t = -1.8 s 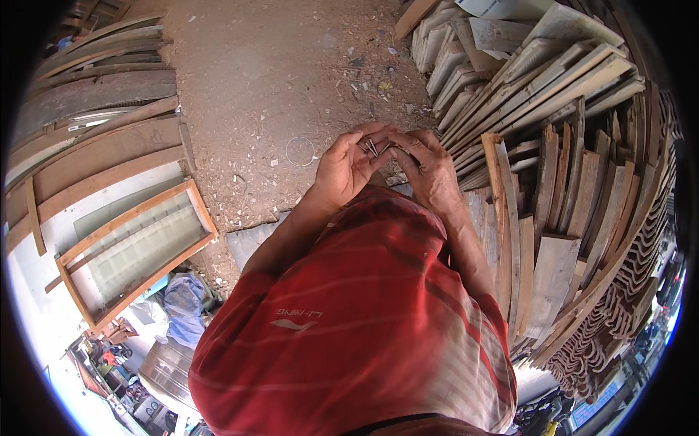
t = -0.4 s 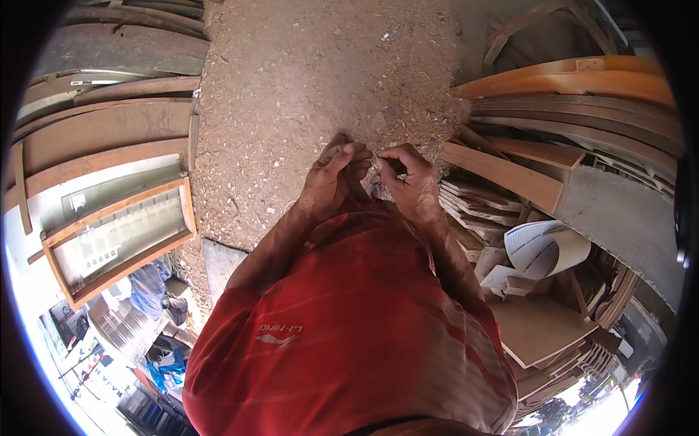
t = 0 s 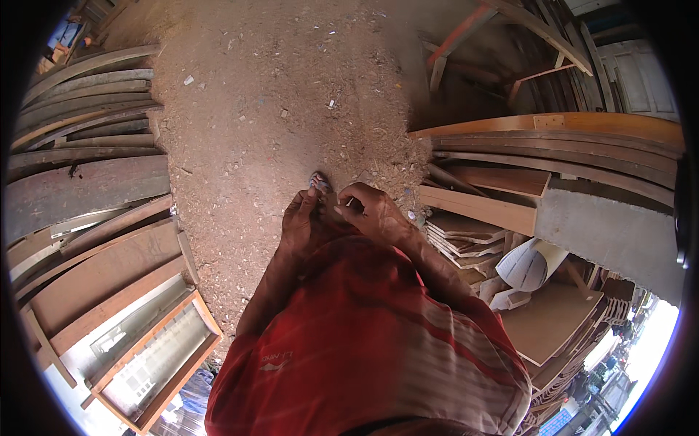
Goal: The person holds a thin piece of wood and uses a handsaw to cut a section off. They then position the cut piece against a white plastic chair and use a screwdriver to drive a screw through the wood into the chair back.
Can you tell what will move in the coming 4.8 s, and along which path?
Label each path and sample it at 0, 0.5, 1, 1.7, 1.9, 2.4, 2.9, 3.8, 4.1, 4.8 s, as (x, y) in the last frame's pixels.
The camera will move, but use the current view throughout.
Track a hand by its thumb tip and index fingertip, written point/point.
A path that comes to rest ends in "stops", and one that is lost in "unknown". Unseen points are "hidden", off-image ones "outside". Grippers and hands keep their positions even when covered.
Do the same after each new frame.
left hand: (313, 191)/(320, 199) (301, 42)/(304, 49) outside outside outside outside outside outside outside outside
right hand: (343, 211)/(345, 201) (359, 109)/(366, 107) outside/(432, 2) outside outside outside outside outside outside outside

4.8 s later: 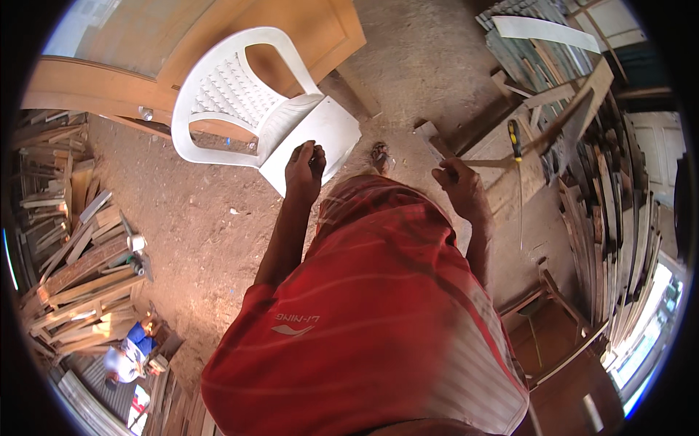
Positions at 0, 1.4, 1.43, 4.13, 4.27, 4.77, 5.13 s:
thin plywood strip with one white face: (546, 31) (546, 31) (546, 31) (565, 140) (579, 159) (552, 167) (439, 100)
left hand: (317, 149)/(315, 144) outside outside (577, 25)/(574, 37) (578, 31)/(574, 40) (561, 6)/(560, 11) outside
right hand: (436, 174)/(443, 167) (528, 4)/(531, 7) (526, 4)/(530, 8) outside/(475, 7) outside/(482, 4) outside/(569, 22) outside/(530, 6)

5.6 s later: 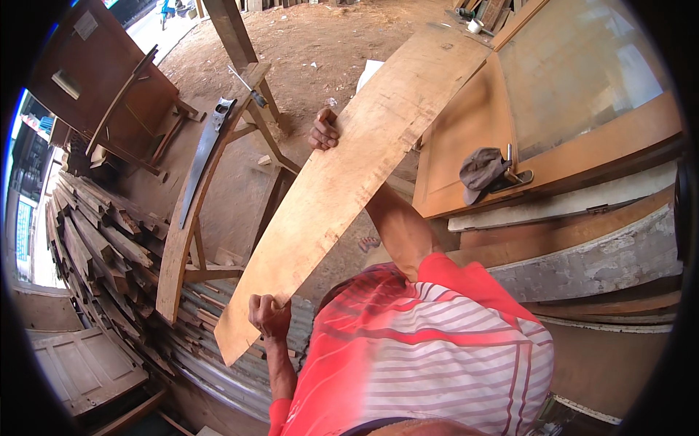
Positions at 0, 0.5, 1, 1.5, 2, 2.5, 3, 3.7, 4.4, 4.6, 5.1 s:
thin plywood strip with one white face: (344, 169) (350, 168) (310, 111) (419, 98) (422, 154) (393, 157) (373, 142) (363, 123) stops
left hand: (282, 299)/(273, 303) (288, 286)/(274, 286) (299, 188)/(300, 188) (316, 156)/(317, 170) (316, 163)/(318, 176) (339, 138)/(335, 149) (339, 114)/(333, 122) (358, 91)/(350, 96) stops
right hand: (344, 116)/(323, 118) (356, 119)/(330, 118) (375, 81)/(349, 90) (444, 91)/(448, 96) (441, 160)/(454, 173) (408, 163)/(419, 174) (387, 146)/(393, 164) (376, 135)/(376, 151) (376, 129)/(376, 143) stops

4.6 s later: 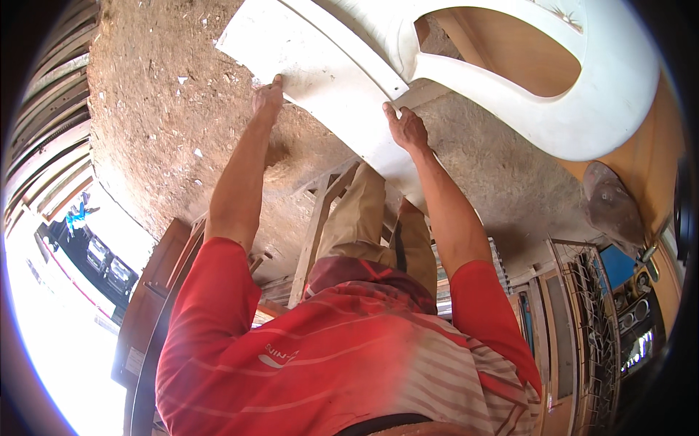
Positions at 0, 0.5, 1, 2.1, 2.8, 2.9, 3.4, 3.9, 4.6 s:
thin plywood strip with one white face: (349, 107) (350, 108) (352, 95) (335, 397) (418, 367) (419, 362) (407, 354) (400, 342) (382, 335)
handsaw with dark handle: (331, 334) (331, 334) (331, 334) (331, 334) (331, 334) (331, 334) (331, 334) (337, 316) (335, 321)
left hand: (277, 75)/(273, 88) (283, 74)/(284, 95) (356, 130)/(356, 144) (365, 398)/(360, 387) (416, 389)/(423, 374) (418, 384)/(424, 369) (403, 370)/(410, 358) (390, 355)/(399, 344) (374, 348)/(381, 341)
right hand: (384, 106)/(400, 112) (387, 102)/(404, 109) (394, 99)/(411, 109) (354, 398)/(338, 366) (402, 363)/(406, 352) (404, 356)/(410, 346) (393, 355)/(401, 346) (337, 332)/(328, 337) (318, 342)/(316, 346)

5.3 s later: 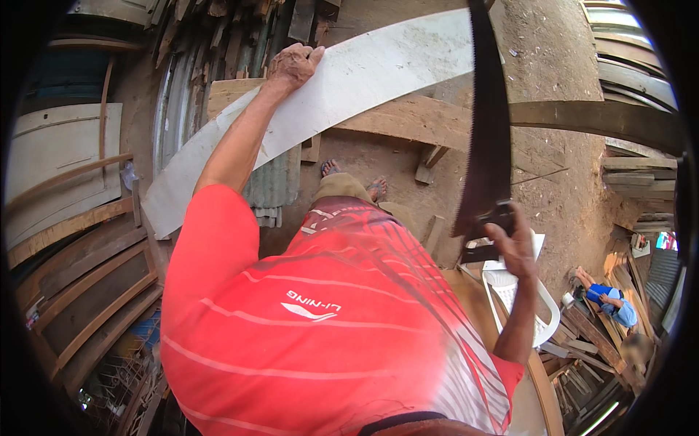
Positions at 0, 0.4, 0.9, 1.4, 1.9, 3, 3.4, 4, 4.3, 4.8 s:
thin plywood strip with one white face: (328, 89) (342, 104) (334, 95) (329, 104) (332, 104) (330, 104) (326, 106) (328, 106) (335, 103) (328, 104)
handsaw with dark handle: (489, 147) (421, 195) (451, 196) (384, 152) (384, 143) (376, 114) (369, 107) (376, 113) (369, 108) (368, 117)
left hand: (322, 50)/(309, 58) (349, 59)/(335, 61) (341, 53)/(325, 55) (340, 56)/(328, 61) (344, 57)/(330, 61) (336, 56)/(325, 62) (334, 58)/(322, 64) (336, 53)/(325, 62) (334, 52)/(325, 61) (327, 48)/(318, 57)
right hand: (489, 227)/(498, 205) (434, 272)/(428, 253) (453, 289)/(464, 254) (412, 230)/(415, 199) (412, 219)/(415, 190) (393, 169)/(407, 148) (385, 165)/(393, 146) (389, 174)/(401, 152) (382, 165)/(396, 142) (384, 175)/(394, 154)

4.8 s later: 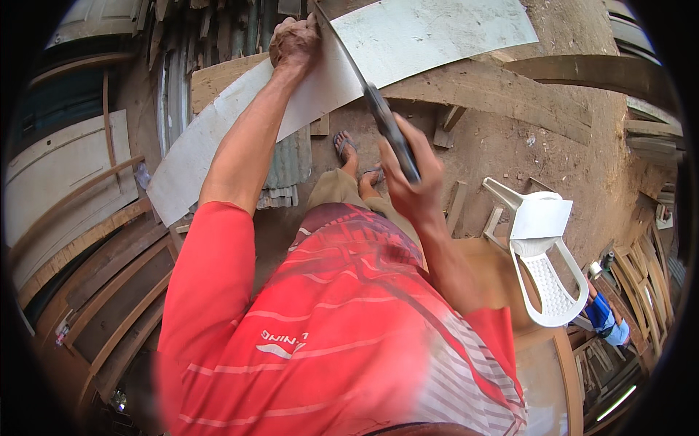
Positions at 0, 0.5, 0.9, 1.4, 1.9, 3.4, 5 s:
thin plywood strip with one white face: (324, 72) (325, 70) (318, 46) (325, 57) (322, 59) (317, 46) (321, 43)
handsaw with dark handle: (360, 78) (370, 90) (341, 20) (369, 50) (341, 18) (350, 30) (331, 1)
left hand: (313, 12)/(307, 24) (315, 16)/(310, 25) outside/(302, 7) (311, 1)/(304, 18) (308, 4)/(302, 20) outside/(292, 8) outside/(297, 3)
right hand: (384, 144)/(395, 119) (395, 168)/(412, 141) (372, 76)/(383, 49) (401, 122)/(415, 93) (364, 64)/(373, 45) (388, 97)/(400, 68) (355, 43)/(364, 24)

